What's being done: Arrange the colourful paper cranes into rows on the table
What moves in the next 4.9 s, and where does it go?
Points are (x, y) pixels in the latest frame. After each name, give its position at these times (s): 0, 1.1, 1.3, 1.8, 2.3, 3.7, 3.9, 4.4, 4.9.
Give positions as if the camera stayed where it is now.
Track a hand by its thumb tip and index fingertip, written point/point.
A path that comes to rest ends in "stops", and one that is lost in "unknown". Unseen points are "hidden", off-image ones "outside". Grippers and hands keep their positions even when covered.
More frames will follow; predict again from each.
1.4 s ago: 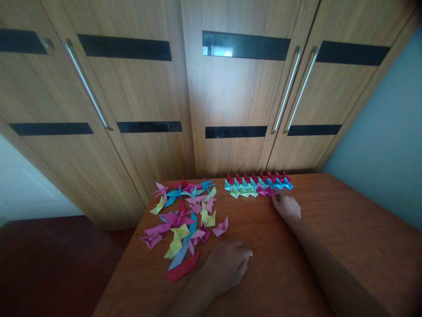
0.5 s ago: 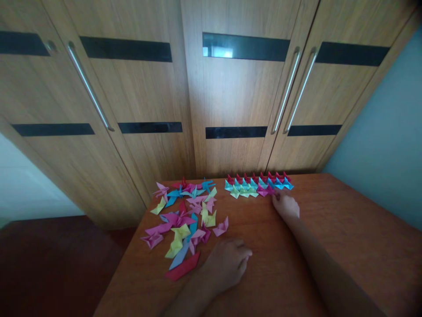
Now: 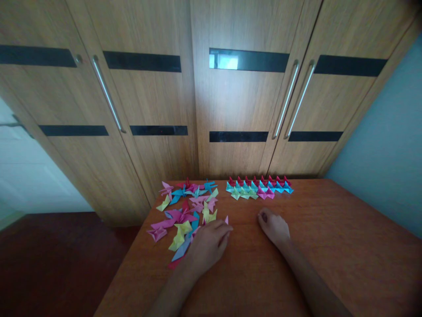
magenta paper crane: (207, 232) (207, 232) (207, 232) (207, 232) (207, 232) (237, 226) (246, 213) (283, 196) (280, 194)
left hand: (226, 234)/(235, 233) (189, 229)/(190, 223) (204, 230)/(206, 222) (206, 234)/(212, 228) (208, 222)/(209, 217) (225, 225)/(229, 226) (223, 227)/(228, 225) (232, 242)/(239, 243) (236, 249)/(244, 248)
right hand: (261, 215)/(260, 217) (260, 217)/(260, 219) (260, 217)/(260, 219) (260, 216)/(260, 219) (261, 216)/(260, 219) (243, 227)/(240, 226) (254, 217)/(251, 217) (285, 201)/(287, 199) (281, 198)/(284, 195)

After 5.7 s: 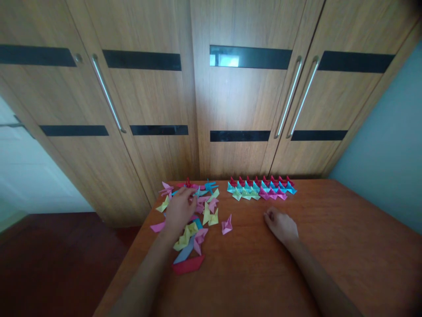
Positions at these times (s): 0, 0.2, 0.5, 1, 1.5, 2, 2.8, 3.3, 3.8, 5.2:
magenta paper crane: (194, 187) (194, 187) (197, 187) (193, 198) (229, 229) (241, 224) (297, 196) stops
left hand: (196, 197)/(198, 193) (194, 188)/(195, 186) (197, 187)/(199, 188) (196, 181)/(195, 181) (228, 211)/(227, 215) (233, 224)/(235, 226) (241, 245)/(249, 250) (241, 248)/(246, 257) (244, 251)/(249, 259) (170, 233)/(173, 223)
right hand: (266, 215)/(269, 219) (267, 214)/(269, 218) (267, 213)/(270, 218) (265, 210)/(267, 216) (239, 240)/(230, 232) (248, 226)/(245, 222) (302, 201)/(304, 202) (294, 202)/(297, 203) (292, 200)/(295, 199) (262, 214)/(261, 217)

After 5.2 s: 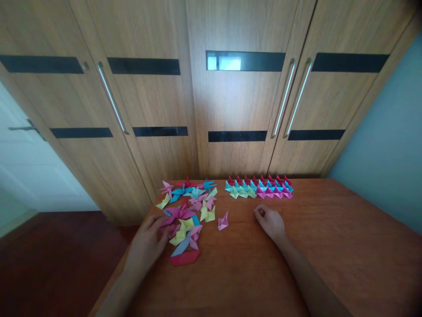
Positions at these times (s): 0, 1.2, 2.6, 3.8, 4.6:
light pink paper crane: (172, 231) (183, 237) (245, 225) (248, 229) (236, 204)
left hand: (168, 227)/(171, 218) (178, 245)/(184, 237) (240, 235)/(249, 231) (241, 239)/(250, 236) (234, 208)/(236, 210)
right hand: (257, 211)/(257, 214) (257, 211)/(256, 213) (249, 218)/(246, 219) (250, 223)/(248, 226) (255, 210)/(253, 212)

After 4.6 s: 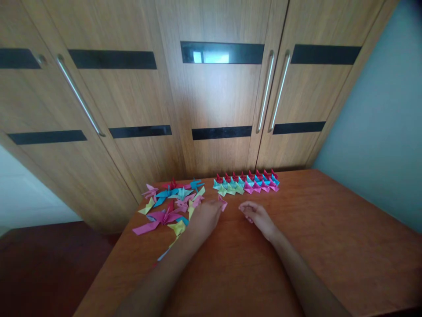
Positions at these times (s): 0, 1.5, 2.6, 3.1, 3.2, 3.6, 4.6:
light pink paper crane: (190, 239) (190, 239) (190, 239) (190, 239) (190, 239) (192, 240) (237, 216)
left hand: (220, 208)/(223, 210) (191, 216)/(194, 210) (190, 234)/(197, 233) (182, 235)/(189, 231) (186, 231)/(192, 222) (190, 231)/(195, 234) (229, 222)/(235, 220)

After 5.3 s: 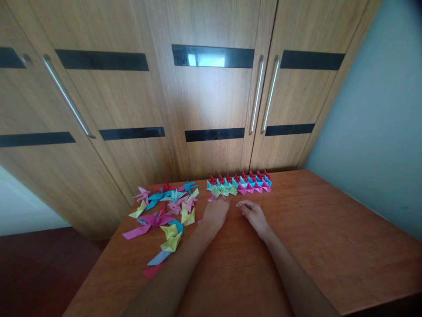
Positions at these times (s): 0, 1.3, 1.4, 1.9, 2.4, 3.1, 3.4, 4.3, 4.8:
light pink paper crane: (200, 222) (203, 224) (202, 224) (215, 226) (224, 229) (232, 198) stops
left hand: (222, 206)/(226, 205) (199, 236)/(203, 232) (198, 236)/(203, 231) (206, 237)/(213, 235) (218, 240)/(223, 238) (232, 206)/(236, 205) (230, 203)/(233, 203) (190, 202)/(192, 200) (192, 201)/(191, 201)
right hand: (241, 206)/(237, 206) (238, 207)/(236, 209) (238, 207)/(236, 209) (229, 214)/(226, 214) (228, 221)/(227, 225) (243, 208)/(241, 211) (243, 209)/(240, 212) stops

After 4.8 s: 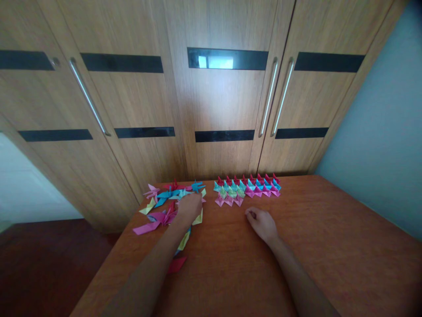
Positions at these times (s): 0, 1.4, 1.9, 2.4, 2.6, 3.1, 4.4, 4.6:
light pink paper crane: (201, 202) (238, 225) (241, 231) (248, 214) (251, 203) (249, 196) (246, 200) (246, 200)
left hand: (200, 200)/(199, 201) (230, 223)/(235, 222) (238, 239)/(243, 242) (245, 222)/(250, 224) (251, 211)/(255, 212) (249, 203)/(252, 204) (171, 231)/(175, 226) (171, 239)/(175, 232)
right hand: (249, 214)/(246, 216) (241, 214)/(244, 223) (238, 216)/(241, 225) (259, 203)/(255, 205) (262, 203)/(258, 204) (261, 203)/(257, 205) (244, 212)/(240, 214) (235, 218)/(233, 222)

